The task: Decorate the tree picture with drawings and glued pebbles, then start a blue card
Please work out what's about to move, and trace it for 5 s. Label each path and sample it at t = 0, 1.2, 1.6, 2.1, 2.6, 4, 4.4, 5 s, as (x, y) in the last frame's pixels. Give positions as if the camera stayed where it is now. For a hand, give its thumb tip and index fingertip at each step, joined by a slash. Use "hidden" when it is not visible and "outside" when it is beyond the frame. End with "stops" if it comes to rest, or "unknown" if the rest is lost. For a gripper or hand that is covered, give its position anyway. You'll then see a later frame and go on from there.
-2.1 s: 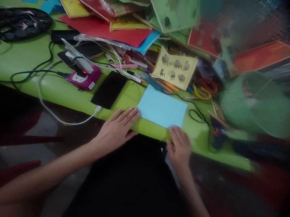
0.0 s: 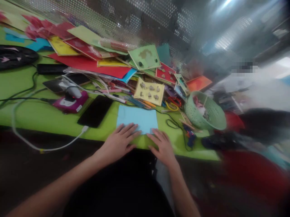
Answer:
yellow card with pebble animals: (149, 92) (149, 92) (149, 92) (149, 92) (149, 93) hidden hidden (169, 76)
left hand: (135, 143)/(142, 132) (137, 135)/(143, 128) stops
right hand: (151, 145)/(148, 134) (166, 107)/(164, 105) (170, 107)/(168, 106) (157, 108)/(154, 104) (161, 99)/(164, 94) unknown

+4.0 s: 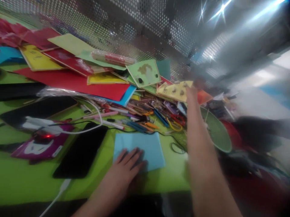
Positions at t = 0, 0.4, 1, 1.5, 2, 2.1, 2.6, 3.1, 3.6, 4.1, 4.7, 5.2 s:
light blue paper sheet: (140, 150) (140, 150) (140, 150) (140, 150) (136, 153) (135, 153) (135, 153) (135, 153) (135, 154) (135, 153) (136, 152) (138, 153)
blue utility knife: (160, 116) (160, 116) (159, 115) (179, 135) (186, 169) (187, 174) (186, 183) (185, 185) (183, 186) (179, 189) (176, 192) (169, 191)
left hand: (137, 174)/(146, 163) (139, 174)/(147, 163) (140, 173)/(146, 166) (137, 180)/(145, 171) (150, 171)/(157, 160) (149, 171)/(156, 160) (147, 170)/(159, 160) (149, 171)/(156, 160) (150, 171)/(158, 161) (149, 171)/(157, 160) (150, 172)/(158, 160) (143, 167)/(151, 156)

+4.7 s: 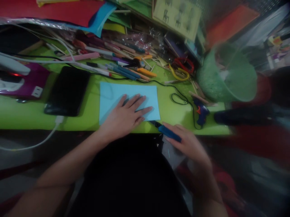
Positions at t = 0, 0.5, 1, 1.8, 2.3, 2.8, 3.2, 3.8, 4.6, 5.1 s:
light blue paper sheet: (129, 101) (131, 102) (132, 103) (137, 103) (139, 103) (139, 103) (140, 103) (141, 101) (144, 105) (144, 105)
blue utility knife: (168, 132) (162, 131) (158, 132) (157, 133) (153, 131) (147, 134) (140, 136) (130, 140) (136, 59) (123, 45)
left hand: (143, 117)/(153, 108) (135, 112)/(144, 103) (130, 114)/(139, 103) (135, 114)/(142, 103) (129, 113)/(137, 103) (128, 112)/(137, 103) (129, 112)/(138, 103) (130, 113)/(138, 103) (132, 124)/(136, 105) (130, 130)/(135, 107)
right hand: (167, 137)/(162, 123) (162, 136)/(157, 122) (158, 137)/(153, 123) (156, 138)/(151, 123) (152, 137)/(148, 122) (146, 140)/(140, 125) (139, 141)/(133, 125) (131, 148)/(123, 134) (138, 64)/(132, 50) (125, 45)/(120, 36)

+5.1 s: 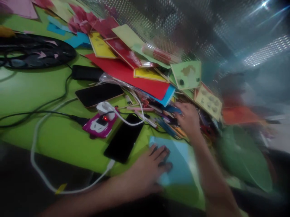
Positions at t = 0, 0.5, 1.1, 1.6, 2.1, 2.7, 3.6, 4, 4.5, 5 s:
light blue paper sheet: (172, 160) (172, 160) (172, 157) (168, 155) (169, 156) (173, 153) (175, 147) (173, 146) (173, 141) (176, 141)
left hand: (163, 191)/(172, 165) (164, 180)/(170, 166) (166, 176)/(171, 169) (165, 171)/(168, 164) (167, 178)/(173, 170) (167, 186)/(175, 166) (162, 180)/(176, 161) (167, 180)/(178, 167) (167, 180)/(179, 174) (165, 184)/(179, 164)
right hand: (176, 112)/(174, 106) (181, 151)/(181, 147) (182, 153)/(183, 144) (185, 157)/(186, 154) (187, 157)/(188, 157) (190, 155)/(192, 155) (191, 152)/(193, 152) (191, 153)/(193, 152) (193, 154)/(197, 154) unknown

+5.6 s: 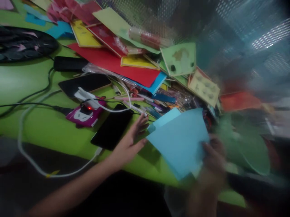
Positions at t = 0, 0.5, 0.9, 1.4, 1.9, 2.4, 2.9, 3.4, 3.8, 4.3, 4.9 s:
light blue paper sheet: (164, 120) (164, 120) (157, 132) (163, 159) (164, 158) (166, 157) (164, 153) stops
light blue paper sheet: (181, 142) (167, 154) (167, 152) (187, 72) (166, 69) stops
left hand: (148, 139)/(143, 114) (151, 143)/(151, 123) (150, 143)/(151, 125) (148, 141)/(152, 125) (148, 141)/(154, 127) (150, 145)/(154, 129) (151, 157)/(159, 148) stops
right hand: (201, 140)/(206, 140) (195, 147)/(198, 144) (198, 146)/(199, 144) (211, 89)/(215, 86) (195, 92)/(197, 79) (176, 148)/(173, 142) (191, 129)/(186, 124) (186, 106)/(181, 104) (186, 104)/(183, 101) (181, 105)/(181, 102) (186, 107)/(183, 105)

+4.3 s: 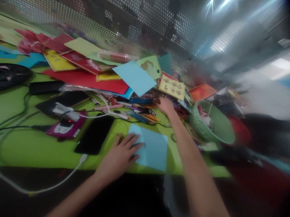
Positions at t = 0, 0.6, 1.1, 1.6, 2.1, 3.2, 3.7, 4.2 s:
wooden chopsticks: hidden hidden (169, 110) (149, 105) (153, 116) (148, 146) (144, 155) (152, 131)
clear and red chopstick wrapper: hidden hidden (167, 109) (147, 104) (150, 115) (144, 148) hidden hidden
left hand: (138, 154)/(144, 144) (138, 155)/(144, 144) (138, 154)/(144, 145) (139, 154)/(144, 144) (135, 137)/(138, 124) (131, 155)/(130, 162) unknown
right hand: (157, 104)/(158, 102) (161, 105)/(159, 104) (180, 114)/(179, 116) (162, 108)/(160, 108) (166, 120)/(161, 119) (162, 137)/(159, 134) (167, 145)/(167, 149) (168, 134)/(167, 136)

